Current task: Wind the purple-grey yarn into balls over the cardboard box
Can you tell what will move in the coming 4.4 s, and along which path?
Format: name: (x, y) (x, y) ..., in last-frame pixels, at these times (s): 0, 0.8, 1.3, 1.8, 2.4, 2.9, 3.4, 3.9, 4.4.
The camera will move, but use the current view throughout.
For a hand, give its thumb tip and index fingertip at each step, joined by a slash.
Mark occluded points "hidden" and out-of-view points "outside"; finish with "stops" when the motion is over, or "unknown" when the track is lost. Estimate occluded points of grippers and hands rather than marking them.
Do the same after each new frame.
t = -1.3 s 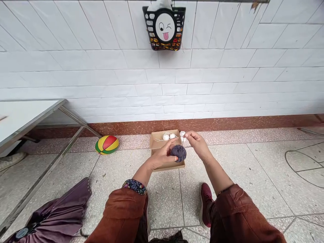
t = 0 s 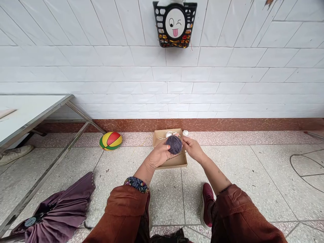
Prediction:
large purple-grey yarn ball: (174, 144) (192, 162) (184, 153) (167, 138) (184, 148) (167, 139) (186, 150) (170, 140) (185, 154)
small purple-grey yarn ball: hidden hidden hidden (159, 164) (159, 164) (159, 164) (159, 164) (159, 164) (161, 156)
left hand: (171, 146)/(178, 136) (188, 162)/(196, 147) (181, 155)/(185, 142) (171, 139)/(169, 135) (184, 153)/(185, 138) (173, 142)/(170, 135) (186, 156)/(187, 137) (176, 143)/(173, 132) (185, 158)/(184, 136)

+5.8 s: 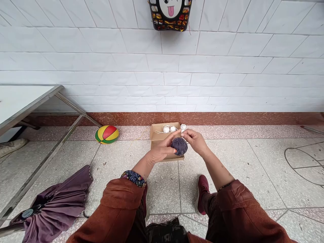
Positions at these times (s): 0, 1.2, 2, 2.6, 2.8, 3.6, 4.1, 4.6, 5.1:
large purple-grey yarn ball: (179, 146) hidden (164, 132) (178, 148) (178, 146) (173, 140) (172, 134) (168, 130) (183, 149)
small purple-grey yarn ball: hidden hidden (161, 147) hidden hidden hidden hidden (156, 159) (156, 159)
right hand: (181, 135)/(183, 139) (186, 133)/(184, 136) (173, 148)/(174, 151) (180, 134)/(180, 137) (178, 135)/(178, 139) (183, 138)/(181, 140) (178, 133)/(177, 138) (177, 144)/(179, 148) (191, 126)/(188, 130)

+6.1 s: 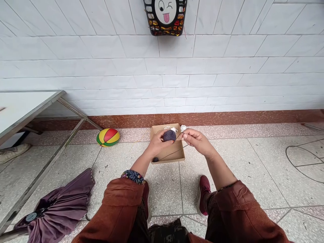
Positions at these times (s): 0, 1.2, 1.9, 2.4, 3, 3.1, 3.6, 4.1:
large purple-grey yarn ball: (170, 136) (157, 129) (181, 152) (166, 134) (178, 145) (177, 143) (170, 134) (175, 141)
small purple-grey yarn ball: (155, 159) (155, 159) (159, 159) (161, 158) (159, 146) (158, 145) hidden hidden
left hand: (174, 141)/(172, 131) (155, 129)/(158, 125) (181, 160)/(183, 135) (171, 136)/(167, 129) (178, 147)/(181, 132) (175, 144)/(181, 131) (169, 137)/(169, 128) (179, 143)/(177, 135)
right hand: (184, 135)/(180, 139) (177, 149)/(179, 154) (185, 130)/(186, 134) (172, 147)/(174, 150) (183, 132)/(183, 135) (181, 134)/(183, 138) (180, 139)/(181, 144) (185, 137)/(184, 140)

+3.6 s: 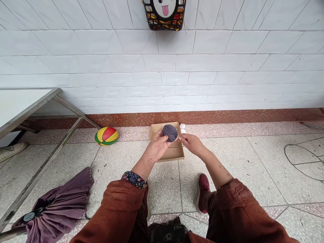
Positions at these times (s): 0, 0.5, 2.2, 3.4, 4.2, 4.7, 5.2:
large purple-grey yarn ball: (170, 133) (174, 140) (184, 151) (181, 148) (176, 145) (172, 142) (167, 143)
left hand: (168, 136)/(169, 127) (178, 142)/(176, 134) (181, 153)/(184, 136) (182, 153)/(182, 132) unknown

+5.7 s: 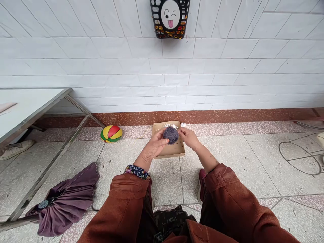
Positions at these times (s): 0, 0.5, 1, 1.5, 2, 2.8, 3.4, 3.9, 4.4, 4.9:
large purple-grey yarn ball: (171, 135) (163, 136) (176, 144) (166, 138) (177, 147) (166, 136) (182, 150) (163, 135) (179, 142) (166, 135)
left hand: (170, 140)/(172, 128) (169, 140)/(165, 131) (176, 153)/(174, 130) (171, 139)/(166, 132) (178, 151)/(177, 132) (167, 137)/(165, 131) (183, 154)/(182, 135) (167, 134)/(163, 130) (179, 146)/(179, 131) (171, 137)/(166, 130)
right hand: (177, 132)/(178, 136) (175, 144)/(173, 146) (176, 132)/(178, 136) (172, 143)/(172, 145) (178, 134)/(178, 136) (175, 140)/(175, 143) (181, 131)/(182, 134) (174, 148)/(175, 151) (181, 132)/(181, 135) (174, 145)/(173, 148)

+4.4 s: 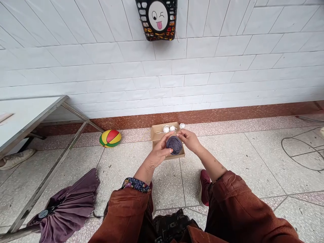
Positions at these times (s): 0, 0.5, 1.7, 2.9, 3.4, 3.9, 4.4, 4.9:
large purple-grey yarn ball: (174, 145) (162, 139) (164, 139) (169, 143) (171, 144) (167, 141) (173, 146) (167, 139)
left hand: (173, 149)/(174, 133) (166, 141)/(162, 133) (168, 143)/(165, 132) (172, 149)/(172, 135) (174, 150)/(173, 135) (172, 146)/(170, 134) (172, 151)/(175, 133) (167, 141)/(167, 130)
right hand: (176, 135)/(177, 137) (169, 149)/(169, 151) (172, 144)/(172, 146) (176, 136)/(175, 139) (174, 138)/(174, 142) (173, 141)/(173, 144) (174, 136)/(175, 139) (175, 141)/(174, 144)

